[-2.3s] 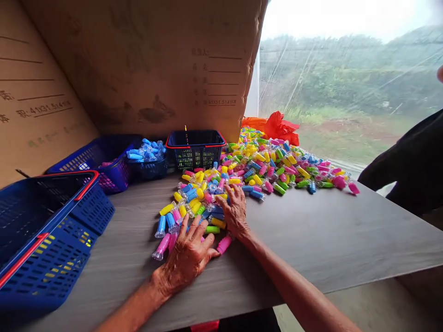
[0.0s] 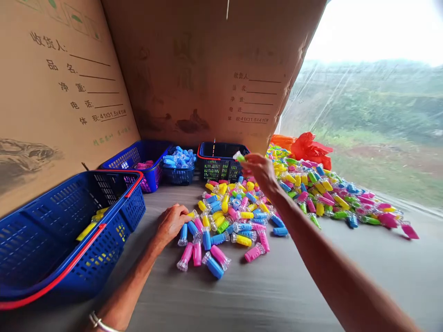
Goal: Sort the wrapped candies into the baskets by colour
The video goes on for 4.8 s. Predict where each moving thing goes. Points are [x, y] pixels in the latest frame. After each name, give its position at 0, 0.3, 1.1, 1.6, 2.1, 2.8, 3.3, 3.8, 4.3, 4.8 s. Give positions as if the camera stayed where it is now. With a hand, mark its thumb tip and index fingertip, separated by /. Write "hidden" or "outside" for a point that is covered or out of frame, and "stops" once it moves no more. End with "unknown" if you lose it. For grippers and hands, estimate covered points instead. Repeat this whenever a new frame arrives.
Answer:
yellow wrapped candy: [191, 215] [182, 206] [184, 207] [179, 208] [175, 209] [177, 194] hidden hidden hidden hidden
green wrapped candy: [223, 226] [223, 226] [214, 230] [227, 149] hidden hidden hidden hidden hidden hidden
yellow wrapped candy: hidden hidden hidden hidden hidden [232, 212] [192, 203] hidden hidden hidden
yellow wrapped candy: hidden hidden hidden hidden hidden hidden hidden hidden [218, 216] [247, 200]
left hand: [189, 217]/[189, 219] [182, 206]/[184, 209] [178, 204]/[180, 202] [174, 203]/[178, 202] [173, 201]/[175, 201] [172, 197]/[171, 187] unknown
right hand: [239, 159]/[243, 161] [227, 183]/[223, 185] [219, 228]/[218, 231] [223, 156]/[221, 152] [197, 205]/[193, 205] [234, 211]/[233, 206] [193, 209]/[192, 197] [199, 213]/[191, 212] [227, 220]/[222, 222] [245, 201]/[243, 201]

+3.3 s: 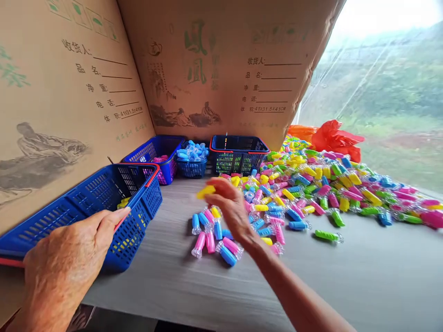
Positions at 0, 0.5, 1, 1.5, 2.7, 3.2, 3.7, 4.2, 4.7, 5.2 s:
pink wrapped candy: [276, 249] [276, 249] [276, 249] [276, 249] [276, 249] [276, 249] [271, 250] [263, 247] stops
yellow wrapped candy: hidden hidden [230, 207] [260, 191] [111, 219] hidden hidden hidden hidden hidden
pink wrapped candy: [209, 216] [209, 216] [209, 216] [209, 216] [209, 216] [209, 216] [210, 217] [217, 219] [196, 194] hidden
right hand: [206, 197]/[205, 186] [212, 202]/[205, 200] [240, 211]/[235, 212] [258, 192]/[256, 192] [155, 225]/[147, 219] [309, 262]/[302, 256] [280, 253]/[273, 242] [262, 236]/[252, 228] [234, 224]/[230, 229] [262, 216]/[256, 214]

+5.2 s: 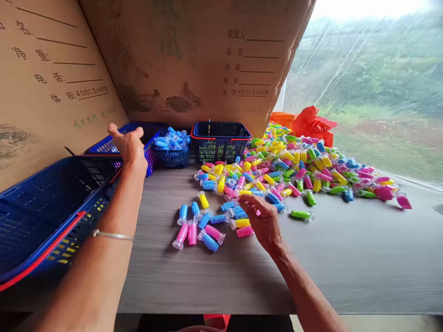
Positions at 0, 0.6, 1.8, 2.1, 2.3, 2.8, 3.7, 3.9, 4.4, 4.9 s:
pink wrapped candy: [192, 232] [192, 232] [192, 232] [192, 232] [192, 232] [194, 228] [198, 217] [203, 215] [123, 127] hidden
pink wrapped candy: [244, 231] [246, 229] [141, 128] hidden hidden hidden hidden hidden hidden hidden
left hand: [146, 128]/[147, 122] [223, 237]/[222, 235] [171, 190]/[175, 193] [180, 195]/[182, 203] [179, 207]/[173, 222] [175, 240]/[178, 248] [156, 155]/[157, 154] [160, 178]/[162, 181] [170, 185]/[171, 186] [189, 192]/[187, 194]
right hand: [244, 201]/[238, 200] [255, 235]/[247, 231] [148, 139]/[154, 127] [181, 156]/[177, 154] [219, 214]/[213, 216] [196, 235]/[189, 230] [210, 228]/[196, 216] [207, 219]/[203, 210] [147, 127]/[149, 117] [271, 217]/[267, 214]

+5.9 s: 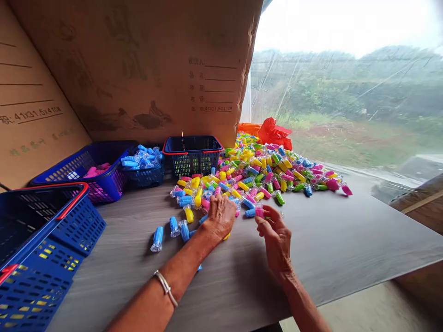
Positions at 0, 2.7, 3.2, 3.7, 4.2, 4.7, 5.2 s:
pink wrapped candy: hidden hidden hidden hidden [174, 204] [117, 171] hidden
pink wrapped candy: hidden hidden hidden hidden hidden [217, 206] [188, 190]
left hand: [238, 208]/[240, 212] [138, 208]/[139, 206] [153, 204]/[156, 204] [180, 189]/[181, 187] [172, 208]/[170, 205] [116, 167]/[130, 174] [97, 160]/[108, 158]
right hand: [258, 215]/[260, 207] [187, 168]/[187, 168] unknown

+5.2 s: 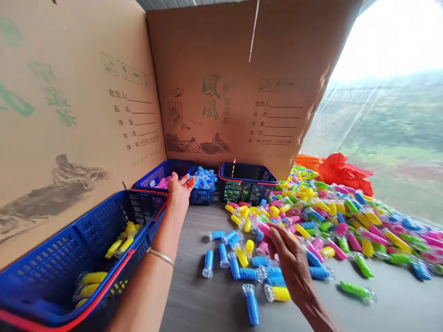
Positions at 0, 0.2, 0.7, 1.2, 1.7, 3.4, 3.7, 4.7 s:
pink wrapped candy: [252, 222] [241, 211] [173, 178] hidden hidden hidden hidden hidden
left hand: [179, 176]/[185, 175] [191, 194]/[192, 194] [193, 213]/[194, 215] [218, 220]/[220, 222] [231, 206]/[234, 205] unknown

